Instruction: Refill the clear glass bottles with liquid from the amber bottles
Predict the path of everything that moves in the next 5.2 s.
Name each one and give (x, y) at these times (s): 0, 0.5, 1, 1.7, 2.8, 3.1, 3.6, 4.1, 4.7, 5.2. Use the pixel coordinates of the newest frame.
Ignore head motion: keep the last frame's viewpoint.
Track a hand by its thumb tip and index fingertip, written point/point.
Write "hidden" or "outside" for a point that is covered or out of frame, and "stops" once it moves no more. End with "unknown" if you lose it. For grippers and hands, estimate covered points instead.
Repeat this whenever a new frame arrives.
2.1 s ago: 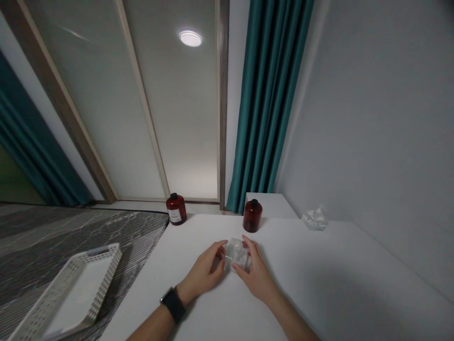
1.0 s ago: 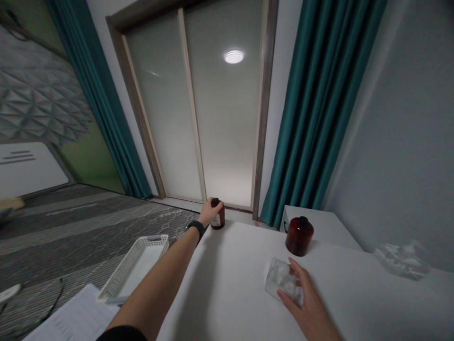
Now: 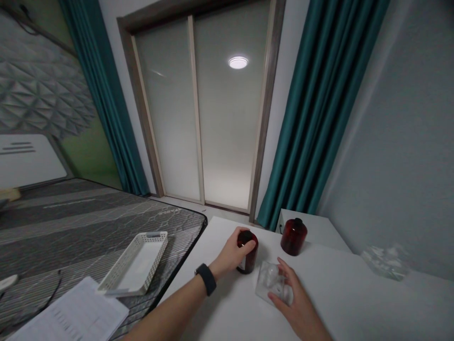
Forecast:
clear square glass bottle: (272, 282) (270, 286) (274, 291) (274, 291) (278, 286) (277, 292) (279, 297) (276, 297) (276, 295) (279, 298)
white pump top with tube: (272, 273) (269, 276) (272, 278) (276, 281) (284, 273) (285, 284) (286, 289) (286, 288) (285, 287) (298, 275)
left hand: (253, 241)/(250, 232) (245, 260)/(240, 238) (257, 283)/(269, 275) (266, 287)/(274, 275) (273, 303)/(270, 267) (276, 312)/(276, 274) (274, 311)/(276, 277) stops
right hand: (274, 291)/(278, 261) (271, 296)/(275, 261) (273, 305)/(273, 264) (271, 302)/(278, 267) (285, 296)/(295, 261) (277, 292)/(294, 256) (295, 293)/(297, 253) (283, 294)/(287, 255) (281, 293)/(282, 258) (294, 279)/(292, 262)

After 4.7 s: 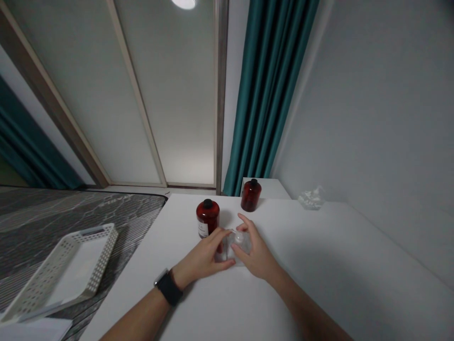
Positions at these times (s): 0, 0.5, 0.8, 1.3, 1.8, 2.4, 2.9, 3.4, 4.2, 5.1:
clear square glass bottle: (233, 248) (237, 249) (239, 250) (240, 249) (241, 248) (241, 249) (241, 248) (237, 250) (231, 255) (250, 224)
amber bottle with white label: (208, 220) (208, 220) (208, 220) (208, 220) (208, 220) (208, 220) (208, 220) (208, 220) (208, 219) (221, 232)
white pump top with tube: (240, 239) (250, 225) (260, 221) (261, 221) (268, 226) (262, 225) (269, 221) (264, 217) stops
small black screw cap: (208, 203) (208, 203) (208, 203) (208, 203) (208, 203) (208, 203) (208, 203) (208, 203) (208, 204) (222, 217)
left hand: (233, 261)/(235, 236) (231, 260)/(234, 234) (231, 260)/(234, 234) (232, 260)/(235, 234) (232, 259)/(235, 235) (233, 259)/(235, 234) (232, 260)/(235, 235) (225, 253)/(232, 233) (215, 228)/(206, 208) (226, 247)/(220, 217)
right hand: (238, 245)/(238, 216) (248, 230)/(246, 217) (258, 222)/(259, 210) (262, 214)/(261, 214) (262, 220)/(266, 221) (269, 228)/(263, 218) (270, 221)/(266, 211) (243, 235)/(237, 232) (237, 242)/(231, 233) (249, 229)/(254, 206)

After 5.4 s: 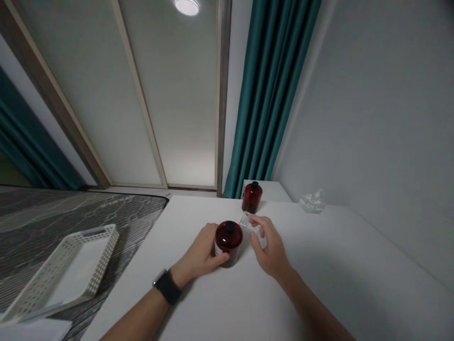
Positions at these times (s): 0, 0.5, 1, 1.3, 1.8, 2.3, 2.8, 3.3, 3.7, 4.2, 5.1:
amber bottle with white label: (228, 243) (229, 247) (223, 258) (226, 254) (226, 250) (231, 247) stops
small black screw cap: (230, 227) (229, 231) (223, 243) (223, 239) (221, 239) (228, 235) (232, 233) stops
left hand: (231, 254)/(230, 231) (220, 242)/(225, 224) (225, 245)/(232, 237) (224, 242)/(231, 235) (225, 242)/(226, 233) (223, 243)/(224, 236) (226, 245)/(227, 234) (227, 246)/(230, 225) (227, 247)/(233, 231) stops
right hand: (254, 233)/(249, 219) (226, 261)/(233, 223) (217, 281)/(224, 232) (220, 272)/(230, 227) (224, 262)/(231, 225) (227, 261)/(234, 223) stops

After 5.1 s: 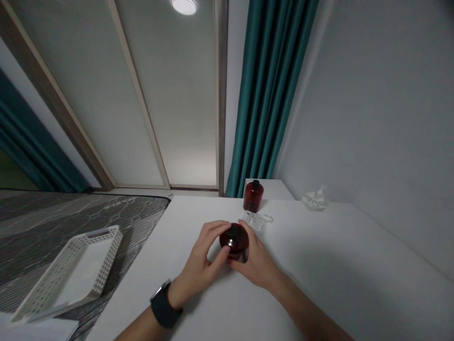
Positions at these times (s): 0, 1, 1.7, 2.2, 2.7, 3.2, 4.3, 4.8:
clear square glass bottle: (253, 223) (253, 223) (253, 223) (253, 223) (253, 223) (253, 223) (250, 229) (240, 240)
amber bottle with white label: (234, 244) (235, 245) (235, 244) (235, 244) (235, 243) (237, 246) (270, 229) (261, 228)
small black screw cap: (233, 230) (207, 221) (207, 223) (207, 225) (207, 229) (204, 227) stops
left hand: (226, 246)/(233, 228) (211, 224)/(213, 213) (210, 225)/(204, 227) (209, 227)/(211, 225) (205, 232)/(213, 226) (210, 228)/(213, 214) (250, 235)/(253, 213) (240, 246)/(236, 231)
right hand: (230, 259)/(237, 221) (230, 259)/(238, 221) (231, 258)/(239, 220) (230, 258)/(239, 220) (230, 258)/(239, 220) (233, 260)/(240, 220) (267, 227)/(274, 202) (255, 232)/(265, 205)

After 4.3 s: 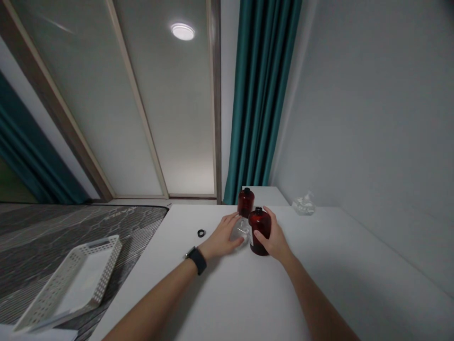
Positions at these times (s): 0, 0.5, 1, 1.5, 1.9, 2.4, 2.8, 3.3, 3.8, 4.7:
clear square glass bottle: (240, 232) (231, 242) (222, 243) (221, 244) (219, 244) (217, 242) (217, 241) (219, 241) (221, 245) (222, 240)
amber bottle with white label: (260, 232) (252, 232) (246, 234) (244, 243) (242, 243) (240, 239) (240, 241) (241, 241) (242, 238) (243, 234)
left hand: (242, 238)/(244, 218) (232, 249)/(229, 234) (222, 251)/(220, 237) (221, 252)/(219, 237) (220, 252)/(219, 237) (218, 249)/(216, 236) (219, 250)/(216, 230) (221, 251)/(218, 228) (226, 257)/(222, 229) (224, 250)/(220, 224)
right hand: (256, 230)/(263, 208) (246, 235)/(255, 210) (243, 239)/(249, 212) (247, 250)/(241, 225) (241, 251)/(241, 218) (241, 242)/(241, 217) (233, 245)/(240, 223) (233, 245)/(243, 217) (235, 241)/(244, 216) (239, 243)/(241, 215)

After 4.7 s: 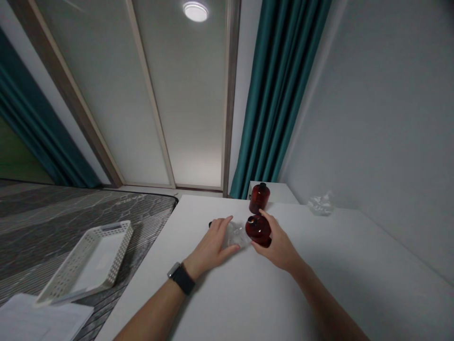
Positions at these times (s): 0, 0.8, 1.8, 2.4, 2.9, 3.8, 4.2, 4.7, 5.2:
right hand: (254, 240)/(258, 211) (256, 241)/(256, 211) (256, 236)/(256, 213) (264, 233)/(257, 214) (262, 234)/(255, 215) (264, 233)/(254, 212) (261, 232)/(253, 211) (264, 234)/(255, 214) (266, 237)/(255, 218)

